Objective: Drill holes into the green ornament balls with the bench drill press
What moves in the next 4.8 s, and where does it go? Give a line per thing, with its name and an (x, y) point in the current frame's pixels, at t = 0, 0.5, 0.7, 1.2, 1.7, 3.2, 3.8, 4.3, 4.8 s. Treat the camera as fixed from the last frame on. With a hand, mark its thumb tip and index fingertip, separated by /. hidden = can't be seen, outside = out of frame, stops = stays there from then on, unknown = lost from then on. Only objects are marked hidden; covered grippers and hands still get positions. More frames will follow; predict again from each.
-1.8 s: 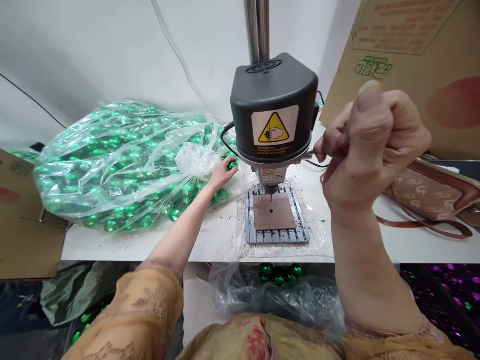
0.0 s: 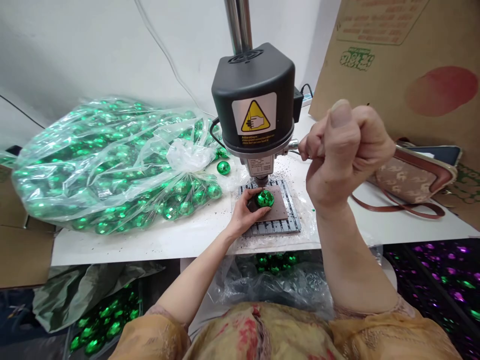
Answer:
drill press feed lever: (306, 148) (303, 155) (304, 157) (306, 146) (305, 143) (310, 143) (308, 147) (303, 154) (303, 157)
green ornament ball: (265, 199) (265, 200) (266, 200) (265, 199) (295, 271) hidden hidden hidden hidden
green ornament ball: (223, 168) (223, 168) (223, 168) (223, 168) (223, 168) (264, 197) stops
left hand: (271, 208)/(262, 191) (271, 209)/(261, 191) (271, 208)/(261, 191) (270, 206)/(259, 192) (287, 254)/(287, 235) (267, 204)/(258, 188) (272, 206)/(261, 192) stops
right hand: (338, 109)/(332, 156) (332, 158)/(331, 185) (328, 165)/(328, 187) (336, 99)/(330, 156) (341, 79)/(328, 134) (342, 87)/(331, 143) (341, 109)/(329, 157) (332, 152)/(329, 182) (324, 166)/(324, 186)

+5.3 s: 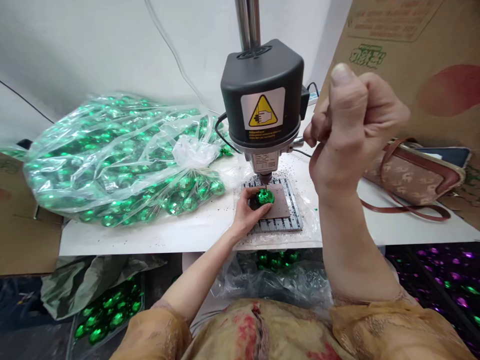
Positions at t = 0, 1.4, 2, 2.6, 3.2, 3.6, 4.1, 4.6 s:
drill press feed lever: (311, 139) (311, 143) (312, 149) (311, 155) (314, 151) (316, 150) (310, 143) (311, 141)
clear plastic bag of green balls: (124, 162) (122, 160) (112, 172) stops
green ornament ball: hidden hidden hidden hidden hidden (225, 178) (253, 194) (260, 194)
left hand: (272, 203)/(259, 192) (166, 182)/(166, 183) (175, 207)/(170, 204) (223, 194)/(229, 179) (216, 211)/(220, 207) (223, 193)/(228, 183) (253, 192)/(250, 182) (266, 197)/(259, 184)
right hand: (339, 74)/(335, 134) (350, 66)/(338, 129) (348, 63)/(337, 128) (343, 83)/(329, 143) (350, 77)/(329, 137) (358, 70)/(336, 136) (353, 76)/(336, 136) (362, 75)/(338, 135)

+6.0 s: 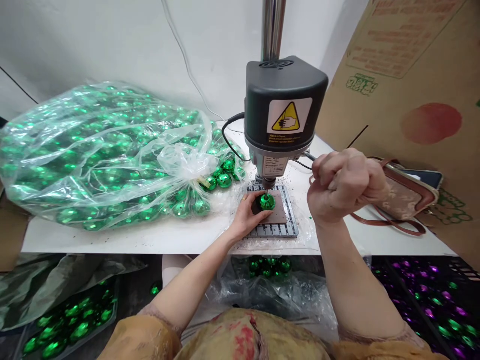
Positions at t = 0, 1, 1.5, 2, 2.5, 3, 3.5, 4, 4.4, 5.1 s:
drill press feed lever: (317, 161) (323, 151) (322, 149) (326, 154) (329, 153) (330, 144) (327, 150) (319, 161) (318, 163) (323, 160)
green ornament ball: (224, 181) (224, 181) (224, 181) (234, 181) (252, 197) (264, 199) (267, 203) stops
left hand: (271, 210)/(265, 193) (271, 210)/(261, 195) (264, 235)/(264, 222) (240, 182)/(235, 171) (258, 197)/(246, 192) (268, 205)/(259, 191) (272, 210)/(263, 194) stops
right hand: (352, 155)/(340, 187) (365, 101)/(346, 153) (371, 87)/(353, 145) (372, 97)/(346, 150) (372, 95)/(349, 150) (376, 57)/(351, 123) (369, 93)/(347, 145) (359, 150)/(342, 183) (346, 163)/(337, 189) (356, 145)/(337, 181)

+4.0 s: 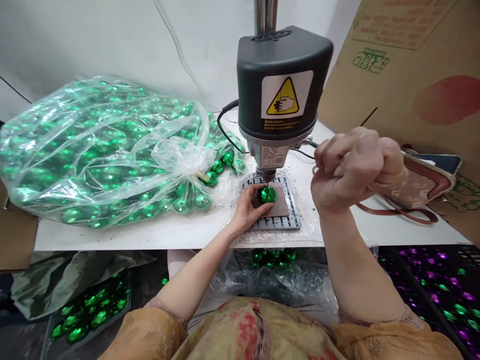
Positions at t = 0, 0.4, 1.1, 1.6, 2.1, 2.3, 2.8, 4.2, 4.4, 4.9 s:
drill press feed lever: (321, 149) (320, 151) (325, 147) (329, 139) (329, 138) (331, 139) (332, 139) (339, 138) (337, 137) (328, 144)
green ornament ball: (269, 195) (268, 195) (268, 194) (282, 269) hidden hidden hidden hidden hidden hidden
green ornament ball: hidden hidden hidden hidden (238, 165) (229, 168) (257, 197) (267, 195) stops
left hand: (273, 203)/(264, 187) (273, 203)/(264, 187) (273, 202)/(263, 186) (287, 282)/(289, 260) (242, 172)/(240, 161) (236, 171)/(225, 163) (254, 191)/(254, 183) (275, 203)/(268, 185) (275, 203)/(266, 184) (275, 203)/(264, 186)
right hand: (368, 133)/(347, 172) (352, 149)/(341, 179) (364, 127)/(341, 170) (383, 67)/(356, 134) (388, 70)/(351, 137) (387, 72)/(352, 138) (385, 75)/(352, 137) (393, 77)/(356, 136) (393, 76)/(357, 138) (370, 124)/(350, 168)

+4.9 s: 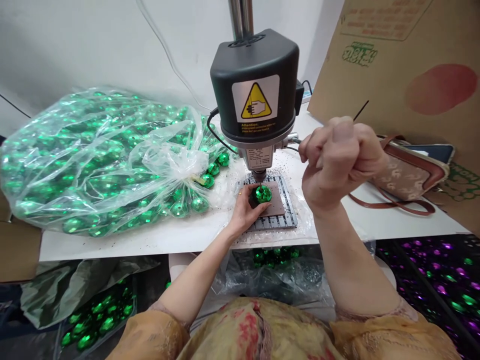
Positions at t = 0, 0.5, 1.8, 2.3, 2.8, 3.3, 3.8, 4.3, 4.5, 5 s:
drill press feed lever: (306, 144) (301, 150) (303, 137) (304, 135) (305, 137) (307, 138) (308, 136) (306, 143) (304, 147) (302, 152)
green ornament ball: (213, 170) (213, 170) (213, 170) (212, 171) (243, 201) (253, 190) (263, 195) stops
left hand: (270, 202)/(259, 186) (270, 203)/(260, 187) (290, 270)/(294, 255) (214, 180)/(215, 172) (239, 192)/(237, 189) (256, 189)/(242, 187) (266, 202)/(257, 186) stops
right hand: (339, 124)/(331, 166) (329, 147)/(328, 178) (345, 64)/(322, 128) (346, 66)/(325, 129) (348, 65)/(328, 125) (348, 63)/(336, 126) (350, 64)/(336, 126) (339, 121)/(331, 165) (336, 137)/(330, 174) (326, 157)/(323, 179)

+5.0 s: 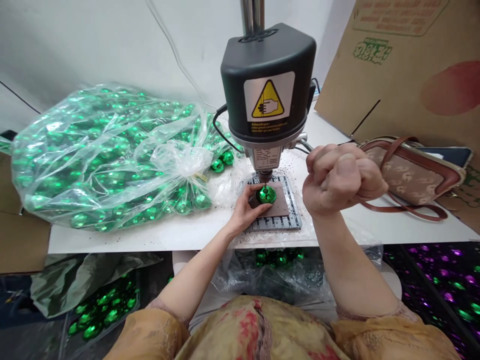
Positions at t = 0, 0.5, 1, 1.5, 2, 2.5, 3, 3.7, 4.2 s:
drill press feed lever: (313, 153) (316, 145) (317, 136) (316, 135) (318, 137) (322, 136) (323, 134) (315, 147) (312, 153)
green ornament ball: (217, 165) (217, 165) (217, 165) (219, 163) (244, 194) (261, 189) (269, 195) stops
left hand: (272, 204)/(263, 187) (272, 202)/(262, 187) (289, 282)/(295, 271) (226, 166)/(225, 161) (238, 186)/(239, 182) (265, 193)/(254, 185) (273, 203)/(263, 188) stops
right hand: (340, 159)/(334, 182) (352, 116)/(336, 164) (370, 50)/(344, 117) (374, 49)/(342, 125) (371, 56)/(346, 126) (375, 58)/(346, 128) (373, 70)/(348, 134) (348, 140)/(344, 177) (336, 164)/(333, 186)

